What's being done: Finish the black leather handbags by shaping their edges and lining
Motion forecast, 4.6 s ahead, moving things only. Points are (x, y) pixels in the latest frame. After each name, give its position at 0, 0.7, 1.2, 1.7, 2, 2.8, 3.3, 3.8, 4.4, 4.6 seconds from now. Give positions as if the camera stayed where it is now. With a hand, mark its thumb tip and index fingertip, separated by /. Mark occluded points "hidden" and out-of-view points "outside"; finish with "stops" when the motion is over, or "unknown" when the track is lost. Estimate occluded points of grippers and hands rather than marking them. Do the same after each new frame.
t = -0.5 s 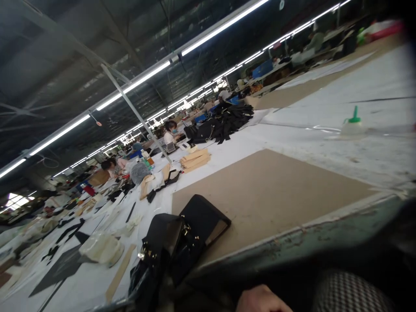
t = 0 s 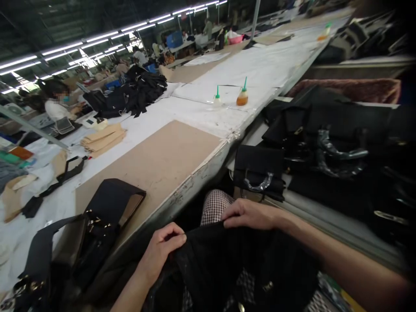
black leather handbag with lining: (234, 270) (245, 263) (248, 267) (249, 269) (244, 271) (233, 257) (258, 262) (290, 279) (283, 271) (285, 272)
left hand: (185, 236)/(184, 244) (206, 242)/(194, 241) (247, 226)/(237, 230) (243, 235)/(235, 228) (243, 241)/(231, 231) (231, 234)/(229, 214) (228, 232)/(233, 224) (264, 241)/(261, 229) (264, 242)/(253, 244) (265, 251)/(257, 251)
right hand: (225, 225)/(226, 231) (242, 229)/(236, 228) (248, 235)/(240, 231) (245, 236)/(239, 228) (247, 242)/(238, 233) (286, 230)/(265, 202) (323, 256)/(288, 215) (368, 272)/(312, 241) (322, 256)/(306, 255) (317, 254)/(304, 230)

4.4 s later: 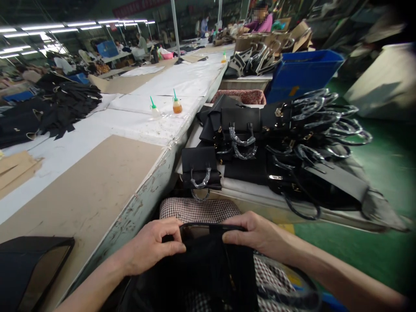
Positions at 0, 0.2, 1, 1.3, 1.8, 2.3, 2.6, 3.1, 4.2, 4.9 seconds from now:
black leather handbag with lining: (202, 269) (202, 270) (204, 277) (200, 276) (204, 274) (204, 271) (205, 268) (205, 267) (207, 265) (207, 271)
left hand: (186, 247)/(179, 254) (187, 257)/(182, 260) (188, 254)/(181, 261) (203, 235)/(204, 234) (214, 237)/(218, 238) (194, 242)/(194, 244) (196, 230)/(192, 233) (189, 233)/(192, 234) (197, 226)/(191, 227) (200, 231)/(190, 228)
right hand: (224, 238)/(220, 241) (224, 237)/(215, 219) (227, 263)/(229, 266) (224, 268)/(224, 270) (226, 268)/(227, 271) (226, 247)/(212, 232) (227, 243)/(216, 217) (228, 238)/(220, 231) (229, 236)/(225, 239) (207, 238)/(208, 239)

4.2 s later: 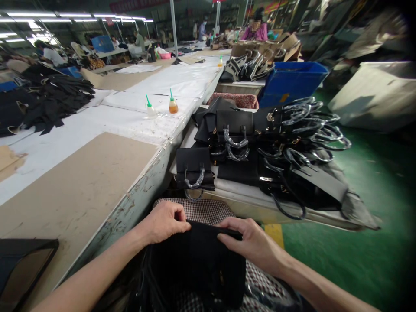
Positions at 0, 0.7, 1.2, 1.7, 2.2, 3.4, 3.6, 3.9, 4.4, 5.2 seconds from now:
black leather handbag with lining: (198, 264) (199, 270) (189, 265) (192, 271) (196, 272) (197, 268) (198, 269) (200, 269) (199, 268) (196, 272)
left hand: (190, 226)/(184, 227) (193, 230)/(183, 228) (184, 233)/(183, 232) (187, 236)/(186, 240) (172, 257)/(172, 251) (177, 251)/(172, 249) (178, 250)/(177, 248) (180, 249)/(180, 244) (176, 238)/(167, 250) (177, 241)/(159, 249)
right hand: (221, 235)/(217, 238) (199, 237)/(200, 238) (196, 235)/(199, 239) (191, 242)/(195, 243) (201, 243)/(194, 242) (186, 249)/(180, 243) (186, 249)/(179, 244) (188, 244)/(183, 241) (187, 239)/(185, 240) (180, 242)/(186, 243)

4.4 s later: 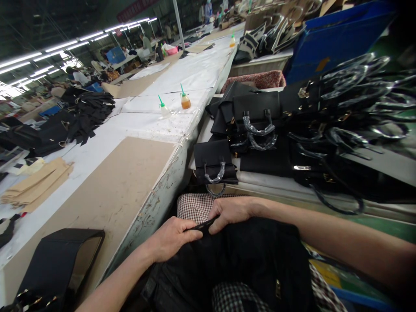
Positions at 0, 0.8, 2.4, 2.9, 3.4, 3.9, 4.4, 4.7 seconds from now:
black leather handbag with lining: (229, 264) (226, 268) (239, 219) (237, 256) (203, 286) (190, 284) (173, 289) (175, 286)
left hand: (201, 234)/(194, 245) (203, 237)/(186, 243) (167, 251)/(169, 221) outside/(195, 254) outside/(173, 307) (164, 301)/(168, 289) (147, 301)/(146, 293) (143, 292)/(148, 282)

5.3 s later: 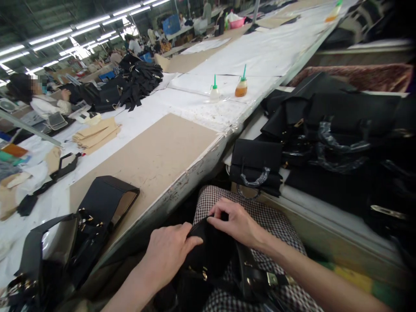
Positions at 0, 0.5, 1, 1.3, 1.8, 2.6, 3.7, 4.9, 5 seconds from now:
black leather handbag with lining: (214, 267) (221, 261) (222, 262) (234, 254) (231, 255) (262, 281) (258, 282) stops
left hand: (198, 236)/(191, 238) (204, 232)/(192, 242) (206, 233)/(192, 245) (218, 241)/(207, 235) (235, 224)/(242, 217) (253, 250)/(250, 248) (252, 251)/(258, 250) (263, 257)/(255, 248) (267, 261)/(257, 249)
right hand: (211, 219)/(219, 223) (226, 226)/(229, 223) (230, 216)/(237, 219) (233, 219)/(235, 213) (260, 283)/(267, 221) (312, 280)/(294, 265) (300, 277)/(307, 277) (275, 263)/(275, 250) (271, 257)/(278, 259)

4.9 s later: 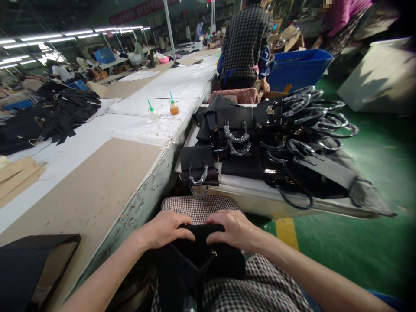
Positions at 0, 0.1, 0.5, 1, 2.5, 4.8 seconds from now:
left hand: (197, 238)/(194, 234) (200, 240)/(197, 235) (203, 236)/(189, 242) (198, 228)/(193, 238) (174, 231)/(174, 228) unknown
right hand: (207, 238)/(208, 228) (205, 236)/(211, 234) (204, 233)/(217, 242) (225, 231)/(221, 236) (203, 229)/(196, 209) (164, 214)/(161, 207)

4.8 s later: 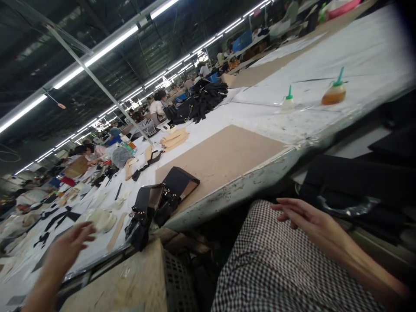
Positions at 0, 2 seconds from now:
black leather handbag with gold fittings: (143, 215) (298, 248)
right hand: (285, 208)/(279, 201) (286, 216)/(283, 211)

